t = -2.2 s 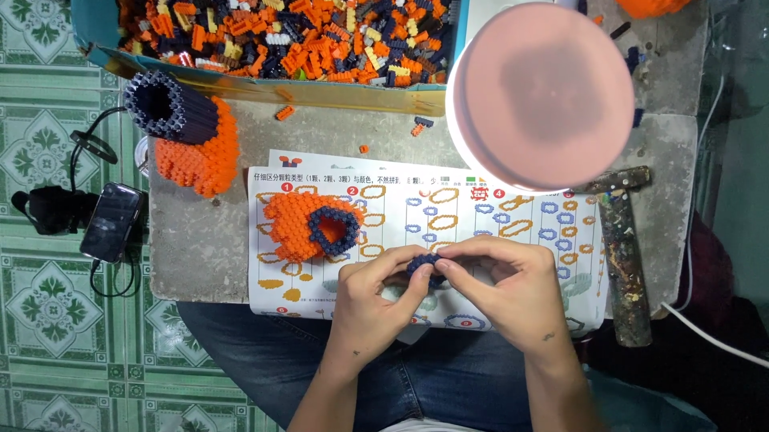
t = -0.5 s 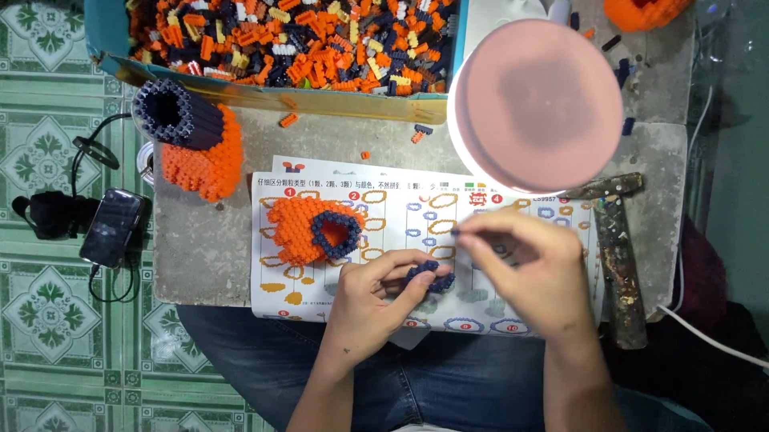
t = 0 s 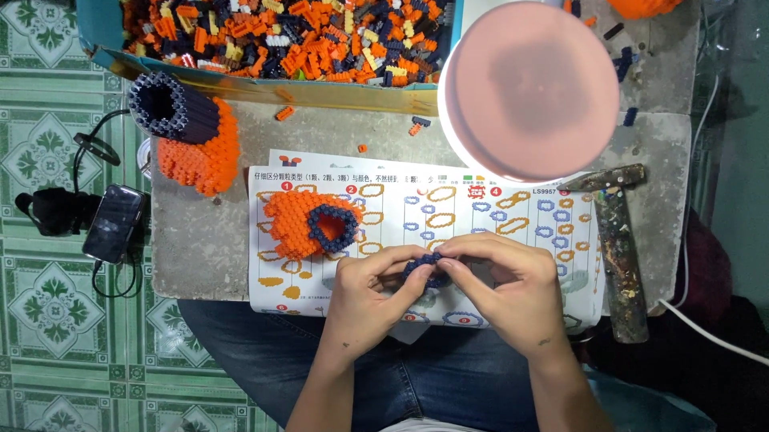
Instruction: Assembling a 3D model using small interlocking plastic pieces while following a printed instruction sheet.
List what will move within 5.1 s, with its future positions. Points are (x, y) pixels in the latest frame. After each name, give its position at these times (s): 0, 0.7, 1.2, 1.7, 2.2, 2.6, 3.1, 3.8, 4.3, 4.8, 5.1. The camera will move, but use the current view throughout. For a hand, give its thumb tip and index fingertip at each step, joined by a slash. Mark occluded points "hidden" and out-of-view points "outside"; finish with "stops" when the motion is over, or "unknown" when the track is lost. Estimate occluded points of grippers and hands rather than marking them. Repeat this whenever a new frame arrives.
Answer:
navy brick ring: (427, 266) (427, 268) (426, 265) (436, 246) (433, 247) (430, 245) (428, 240) stops
right hand: (444, 271)/(441, 254) (444, 273)/(444, 257) (448, 271)/(447, 252) (478, 253)/(462, 233) (473, 261)/(454, 235) (464, 259)/(452, 238) (463, 257)/(451, 236) (463, 256)/(453, 234) (455, 267)/(445, 251) (469, 259)/(458, 242) (568, 176)/(569, 153)

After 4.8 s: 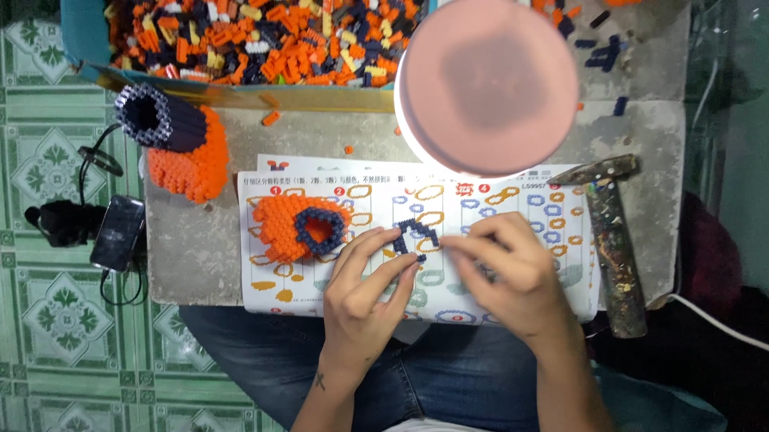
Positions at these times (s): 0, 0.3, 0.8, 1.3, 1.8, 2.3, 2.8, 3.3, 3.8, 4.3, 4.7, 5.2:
right hand: (458, 257)/(445, 241) (553, 170)/(552, 147) (543, 116)/(547, 95) (512, 108)/(537, 62) (473, 245)/(467, 223) (442, 275)/(437, 263) (438, 274)/(434, 265) (441, 284)/(432, 267) (442, 284)/(432, 264) (442, 276)/(433, 264) (468, 290)/(447, 263) (451, 288)/(434, 266)

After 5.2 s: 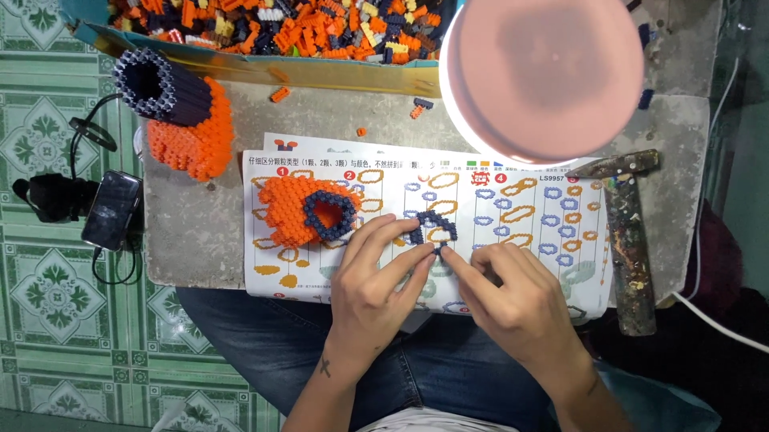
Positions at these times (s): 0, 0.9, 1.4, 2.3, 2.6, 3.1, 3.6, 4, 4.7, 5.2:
navy brick ring: (434, 229) (433, 232) (429, 231) (424, 269) (444, 276) (449, 290) (458, 319) (463, 326) (464, 321) (464, 318)
small navy brick: hidden hidden hidden hidden hidden (477, 270) (470, 316) (475, 324) hidden hidden
left hand: (427, 263)/(429, 245) (431, 262)/(429, 249) (437, 260)/(428, 248) (445, 278)/(438, 251) (441, 280)/(439, 245) (440, 299)/(446, 271) (463, 338)/(465, 304) (470, 346)/(470, 312) (468, 339)/(472, 312) (475, 331)/(477, 303)
right hand: (461, 278)/(445, 255) (471, 265)/(458, 247) (511, 228)/(503, 204) (510, 97)/(548, 45) (506, 111)/(532, 63) (487, 286)/(479, 264) (481, 342)/(480, 324) (483, 350)/(487, 332) (481, 341)/(491, 322) (488, 332)/(486, 310)

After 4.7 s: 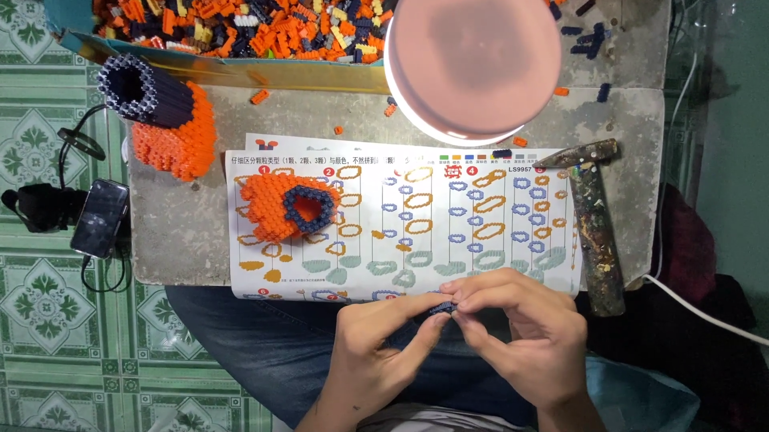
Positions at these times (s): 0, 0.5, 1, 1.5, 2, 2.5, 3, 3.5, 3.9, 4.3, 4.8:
navy brick ring: (440, 311) (440, 309) (440, 281) (430, 236) (428, 237) (429, 241) (429, 241) (426, 246) (417, 253) (414, 251) (435, 259)
paint-spattered hammer: (595, 220) (595, 220) (595, 220) (587, 217) (531, 268) (500, 283) (525, 289) (594, 234) stops
left hand: (441, 327)/(444, 301) (448, 319)/(449, 292) (439, 288)/(438, 265) (427, 260)/(418, 227) (420, 260)/(413, 229) (419, 263)/(413, 232) (418, 264)/(414, 233) (427, 274)/(412, 228) (408, 283)/(406, 243) (326, 258)/(303, 229) (326, 244)/(296, 203)
right hand: (456, 331)/(463, 311) (463, 322)/(459, 299) (455, 288)/(453, 270) (566, 267)/(593, 221) (533, 316)/(558, 276) (521, 334)/(524, 295) (541, 334)/(547, 298) (588, 286)/(591, 249) (568, 287)/(583, 245) (440, 289)/(434, 248) (436, 285)/(424, 245)

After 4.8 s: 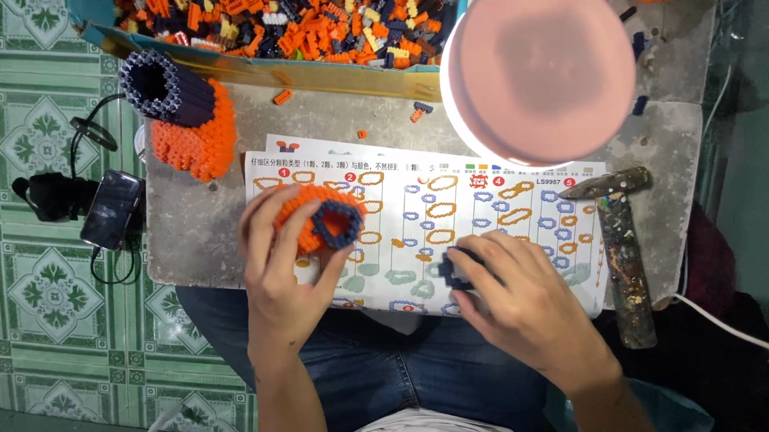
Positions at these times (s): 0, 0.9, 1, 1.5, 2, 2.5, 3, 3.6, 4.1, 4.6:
navy brick ring: (458, 268) (393, 256) stops
orange brick shoe with short navy cuff: (318, 218) (366, 241) (364, 241) (359, 243) (368, 245) (365, 249) (366, 250) (360, 248) (362, 249) (366, 246)
paint-spattered hammer: (624, 248) (624, 248) (624, 248) (624, 248) (624, 248) (617, 252) (606, 300) (442, 291) (459, 299) (458, 308)
left hand: (347, 249)/(320, 206) (378, 287)/(370, 226) (380, 288)/(373, 228) (381, 286)/(372, 230) (391, 283)/(374, 231) (396, 283)/(374, 229) (401, 286)/(374, 229) (399, 281)/(375, 229) (399, 281)/(376, 229) (392, 286)/(377, 228)
right hand: (459, 295)/(449, 254) (409, 289)/(388, 243) (404, 287)/(381, 241) (401, 287)/(372, 238) (467, 295)/(453, 231) (605, 283)/(627, 234) (589, 331)/(619, 275) (482, 334)/(463, 281) (486, 340)/(472, 290) (498, 350)/(477, 308)

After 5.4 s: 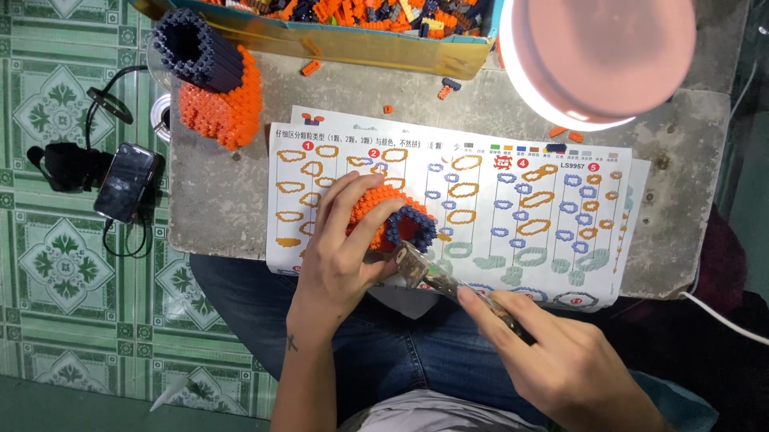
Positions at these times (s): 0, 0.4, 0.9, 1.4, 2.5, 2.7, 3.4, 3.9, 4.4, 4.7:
navy brick ring: (410, 229) (412, 227) (415, 226) (414, 229) (466, 309) (470, 329) (463, 339) (445, 290) (443, 306) (441, 303)
orange brick shoe with short navy cuff: (388, 218) (389, 218) (388, 218) (390, 218) (428, 283) (432, 300) (426, 314) (405, 277) (402, 310) (403, 307)
paint-spattered hammer: (463, 296) (460, 287) (450, 268) (515, 242) (552, 233) stops
left hand: (410, 258)/(400, 202) (420, 261)/(404, 201) (420, 261)/(404, 203) (421, 259)/(405, 203) (433, 311)/(449, 305) (453, 360)/(420, 279) (438, 349)/(411, 291) (432, 318)/(384, 243) (437, 343)/(410, 275) (436, 348)/(409, 261)
right hand: (500, 332)/(470, 293) (495, 323)/(473, 288) (486, 308)/(459, 264) (539, 299)/(527, 250) (447, 327)/(452, 262) (452, 344)/(461, 269) (449, 349)/(449, 287) (441, 309)/(447, 264) (444, 310)/(432, 275) (445, 302)/(428, 274)

